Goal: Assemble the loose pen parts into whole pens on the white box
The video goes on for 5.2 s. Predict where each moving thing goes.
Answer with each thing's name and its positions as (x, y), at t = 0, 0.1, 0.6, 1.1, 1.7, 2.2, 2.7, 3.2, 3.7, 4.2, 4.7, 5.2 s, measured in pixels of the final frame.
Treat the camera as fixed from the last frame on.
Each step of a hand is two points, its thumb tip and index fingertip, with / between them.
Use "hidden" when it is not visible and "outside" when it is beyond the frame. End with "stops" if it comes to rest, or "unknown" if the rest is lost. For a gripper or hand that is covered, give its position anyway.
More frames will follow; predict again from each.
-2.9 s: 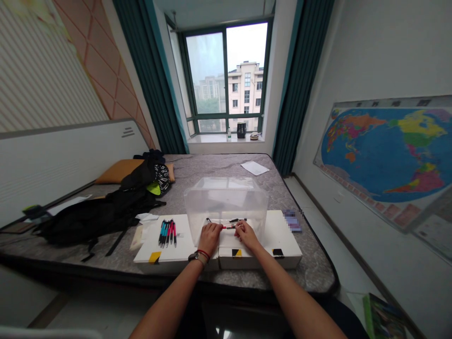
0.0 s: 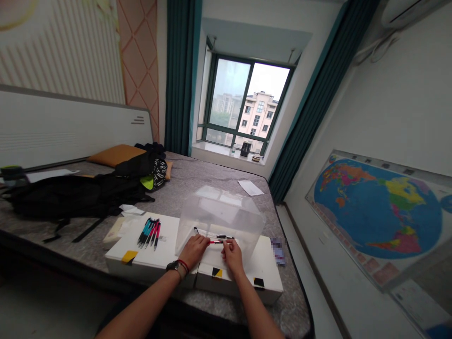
red pen with black grip: (215, 242) (215, 241) (214, 243) (213, 239) (185, 270) (138, 225) (145, 226) (141, 230) stops
left hand: (209, 244)/(210, 244) (208, 244)/(210, 243) (207, 243)/(209, 244) (207, 243)/(209, 241) (175, 277)/(181, 269) (136, 231)/(133, 233) (146, 225)/(142, 231) (188, 253)/(191, 250) (201, 239)/(206, 236) (205, 242)/(208, 241) (204, 243)/(206, 241) (203, 249)/(206, 248)

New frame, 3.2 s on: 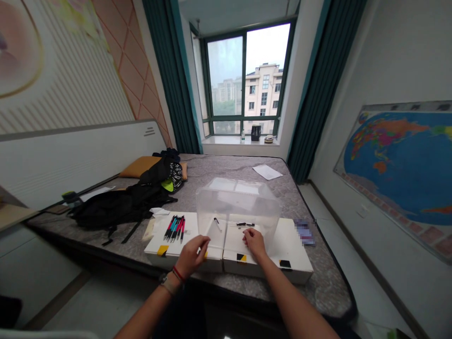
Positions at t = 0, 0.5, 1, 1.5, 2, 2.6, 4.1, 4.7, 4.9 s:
left hand: (206, 244)/(210, 241) (220, 229)/(225, 226) (224, 232)/(227, 230) (223, 232)/(225, 230) (222, 238)/(225, 237) (223, 231)/(226, 231) (221, 233)/(225, 231) (220, 231)/(223, 227) (220, 232)/(224, 225)
right hand: (245, 232)/(244, 235) (246, 231)/(244, 234) (245, 231)/(243, 234) (244, 232)/(242, 234) (241, 233)/(240, 237) (239, 234)/(238, 235) (234, 216)/(236, 218) (246, 226)/(247, 224) (246, 227)/(245, 225)

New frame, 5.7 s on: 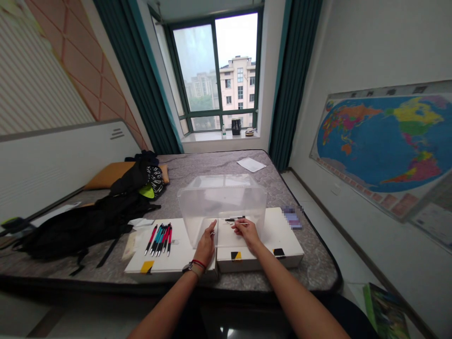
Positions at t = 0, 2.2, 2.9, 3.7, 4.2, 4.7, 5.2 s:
black pen barrel: (240, 218) (247, 225) (247, 225) (249, 227) (246, 226) (224, 228) (220, 232)
left hand: (212, 236)/(214, 222) (213, 237)/(215, 231) (213, 238)/(216, 232) (212, 238)/(215, 234) (212, 238)/(215, 235) (215, 237)/(216, 233) (216, 235)/(218, 230)
right hand: (237, 222)/(236, 223) (245, 223)/(243, 217) (242, 219)/(242, 215) (243, 225)/(242, 218) (241, 216)/(238, 213) (223, 226)/(224, 226) (221, 234)/(223, 231)

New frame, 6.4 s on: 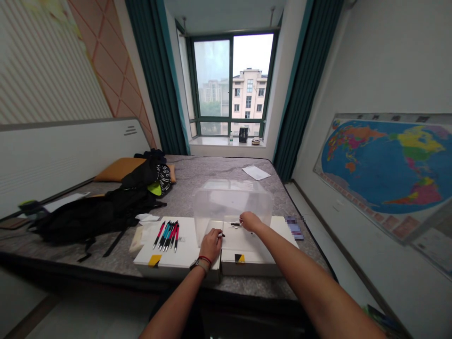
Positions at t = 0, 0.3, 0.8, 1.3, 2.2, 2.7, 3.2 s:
right hand: (244, 224)/(241, 224) (240, 224)/(238, 226) (244, 224)/(241, 224) (234, 227)/(233, 226) (228, 235)/(228, 234) (229, 229)/(229, 240) (228, 229)/(230, 242)

